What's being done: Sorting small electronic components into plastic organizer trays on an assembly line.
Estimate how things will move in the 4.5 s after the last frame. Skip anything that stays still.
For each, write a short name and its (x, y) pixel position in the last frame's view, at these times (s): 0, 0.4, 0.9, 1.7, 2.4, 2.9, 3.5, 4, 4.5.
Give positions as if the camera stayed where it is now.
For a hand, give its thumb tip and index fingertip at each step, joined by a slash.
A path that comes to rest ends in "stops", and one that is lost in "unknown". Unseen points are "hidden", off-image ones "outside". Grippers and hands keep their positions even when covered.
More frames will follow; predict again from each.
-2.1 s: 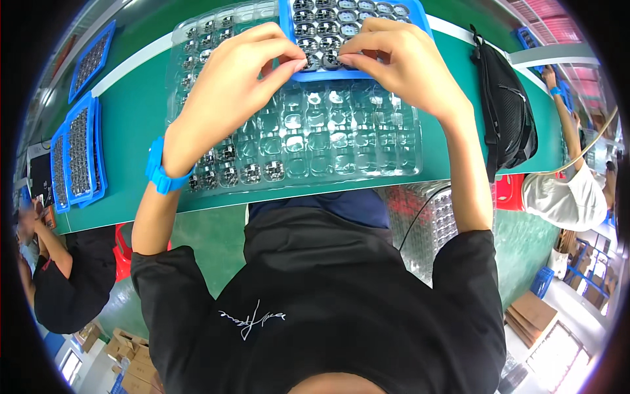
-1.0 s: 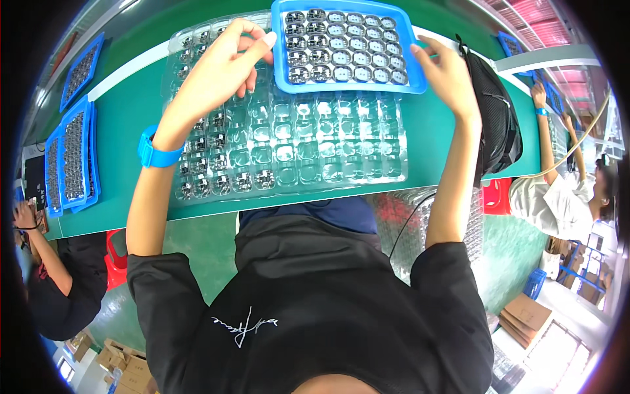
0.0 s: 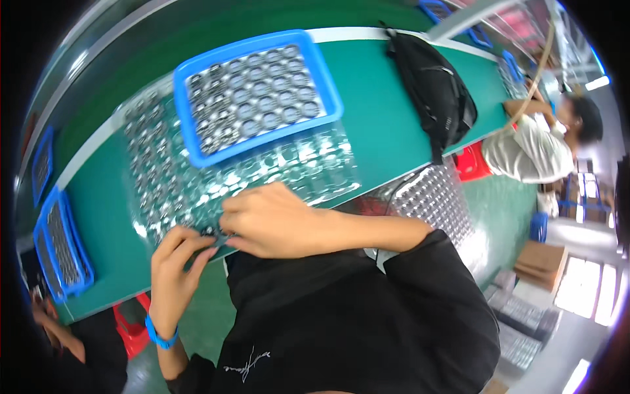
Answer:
small black and silver component: (208, 235) (208, 236) (205, 220) (235, 63) (239, 63) (232, 65) stops
small black and silver component: (222, 236) (239, 156) (276, 57) (252, 59) (253, 58) hidden hidden hidden hidden
small black and silver component: hidden hidden hidden hidden hidden hidden (155, 83) (238, 76) (240, 78)
small black and silver component: hidden hidden hidden hidden hidden hidden (179, 68) (255, 71) (256, 72)
left hand: (214, 254)/(212, 242) (208, 252)/(204, 243) (201, 235)/(197, 229) (232, 61)/(229, 57) (236, 64)/(234, 60) (157, 65)/(153, 60) (151, 86)/(148, 85) (235, 79)/(230, 76) (235, 79)/(230, 76)
right hand: (236, 242)/(238, 228) (241, 223)/(244, 214) (285, 57)/(285, 52) (265, 55)/(263, 51) (262, 58)/(259, 52) (212, 50)/(214, 42) (194, 58)/(199, 53) (272, 66)/(272, 63) (268, 65)/(269, 62)

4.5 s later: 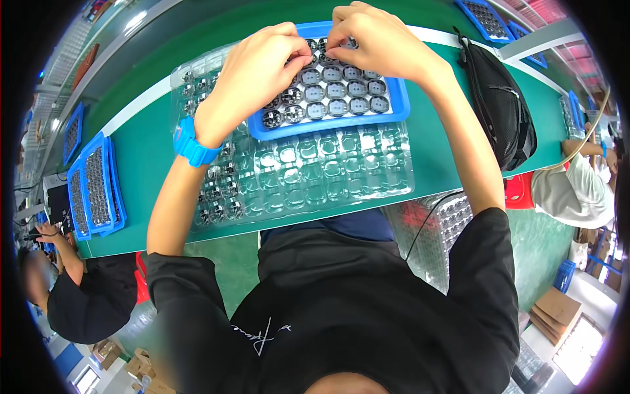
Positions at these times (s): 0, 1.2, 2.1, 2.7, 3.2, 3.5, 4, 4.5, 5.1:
small black and silver component: hidden hidden (275, 68) (314, 76) stops
small black and silver component: hidden hidden (322, 62) (331, 74) stops
small black and silver component: hidden hidden hidden hidden hidden (204, 99) (282, 94) (316, 93) (320, 91)
left hand: (306, 60)/(301, 56) (295, 49)/(289, 43) (269, 71)/(266, 63) (308, 79)/(305, 72) (236, 71)/(231, 61) (204, 103)/(200, 97) (272, 92)/(268, 82) (310, 95)/(309, 86) (314, 93)/(313, 85)
right hand: (341, 52)/(343, 50) (333, 52)/(335, 48) (333, 61)/(335, 56) (347, 71)/(347, 67) (274, 68)/(278, 56) (224, 93)/(221, 84) (340, 78)/(341, 71) (345, 89)/(348, 83) (346, 88)/(346, 81)

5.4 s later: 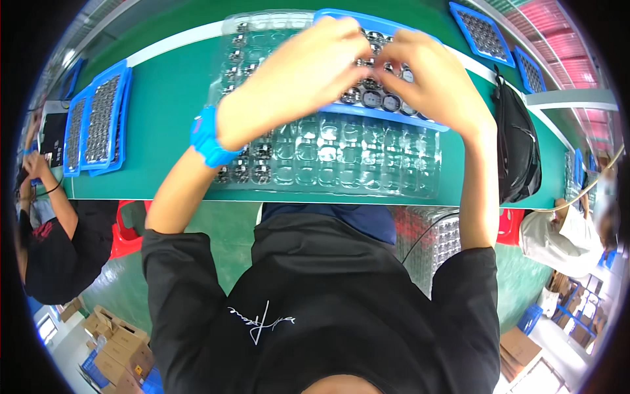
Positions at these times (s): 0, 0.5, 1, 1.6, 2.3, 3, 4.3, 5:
small black and silver component: (378, 73) (386, 79) (394, 86) stops
small black and silver component: hidden hidden hidden hidden hidden hidden (411, 34) (409, 49)
left hand: (353, 66)/(351, 55) (251, 69)/(246, 64) (367, 100)/(364, 93) (368, 100)/(371, 93) (371, 92)/(368, 82) (373, 79)/(372, 72) (411, 31)/(405, 25) (407, 44)/(403, 37)
right hand: (373, 69)/(378, 59) (285, 61)/(286, 53) (409, 107)/(410, 99) (401, 104)/(403, 99) (398, 105)/(398, 99) (394, 98)/(396, 89) (448, 54)/(446, 47) (443, 58)/(438, 50)

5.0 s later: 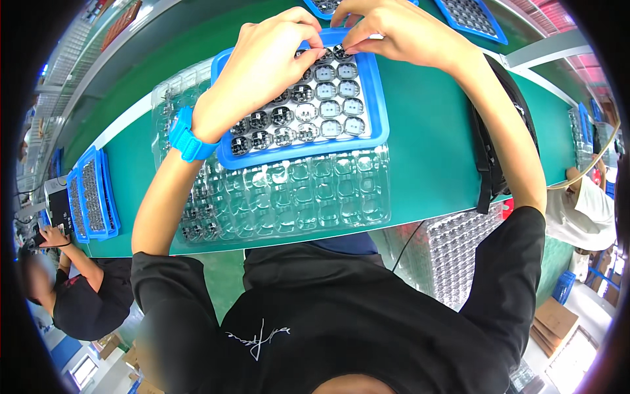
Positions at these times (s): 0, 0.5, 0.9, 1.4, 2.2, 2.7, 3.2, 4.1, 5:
small black and silver component: hidden hidden hidden hidden hidden hidden hidden (192, 173) (326, 72)
left hand: (318, 51)/(314, 43) (318, 57)/(315, 50) (323, 56)/(322, 50) (326, 56)/(322, 55) (329, 54)/(317, 56) (330, 54)/(317, 58) (316, 55)/(312, 46) (191, 179)/(186, 167) (325, 71)/(320, 64)
right hand: (363, 51)/(356, 44) (365, 51)/(357, 46) (366, 50)/(356, 47) (367, 52)/(355, 51) (360, 48)/(353, 42) (358, 44)/(354, 37) (353, 51)/(350, 42) (209, 165)/(208, 154) (364, 70)/(366, 66)

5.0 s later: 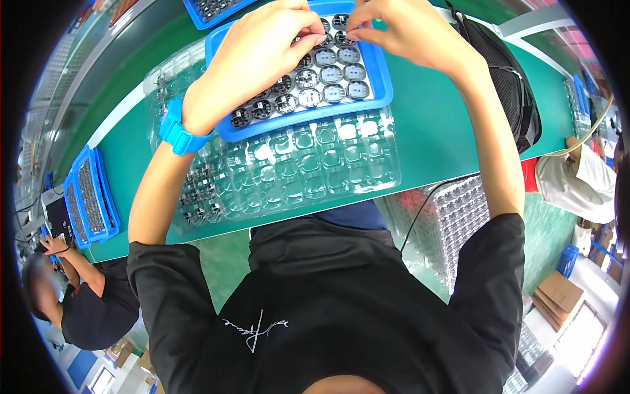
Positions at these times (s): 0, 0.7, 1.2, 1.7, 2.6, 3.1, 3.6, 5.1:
small black and silver component: hidden hidden hidden (161, 99) (316, 55) (328, 57) hidden (326, 56)
left hand: (323, 38)/(317, 33) (313, 37)/(303, 26) (142, 158)/(144, 156) (165, 103)/(159, 96) (305, 60)/(297, 53) (322, 61)/(321, 53) (255, 66)/(247, 55) (328, 79)/(323, 71)
right hand: (363, 35)/(364, 32) (359, 15)/(364, 10) outside (169, 80)/(174, 69) (362, 58)/(358, 50) (359, 61)/(357, 53) (300, 45)/(300, 34) (369, 73)/(367, 65)

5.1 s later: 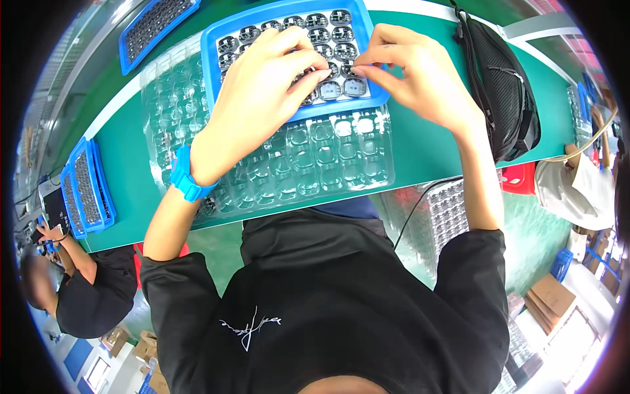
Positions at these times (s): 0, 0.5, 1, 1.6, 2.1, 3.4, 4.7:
blue plastic tray of round parts: (290, 57) (290, 57) (290, 57) (290, 57) (290, 57) (290, 57) (324, 56)
small black and silver component: hidden hidden hidden (158, 156) (329, 90) (336, 91) hidden
small black and silver component: hidden hidden hidden (160, 119) (352, 88) (351, 90) hidden
left hand: (323, 75)/(318, 67) (329, 74)/(324, 66) (192, 109)/(186, 97) (159, 160)/(154, 155) (313, 103)/(317, 92) (318, 104)/(319, 95) (158, 38)/(151, 38)
right hand: (365, 70)/(364, 61) (364, 70)/(364, 61) (235, 62)/(234, 49) (183, 105)/(180, 91) (372, 96)/(368, 85) (365, 99)/(364, 91) (403, 48)/(405, 50)

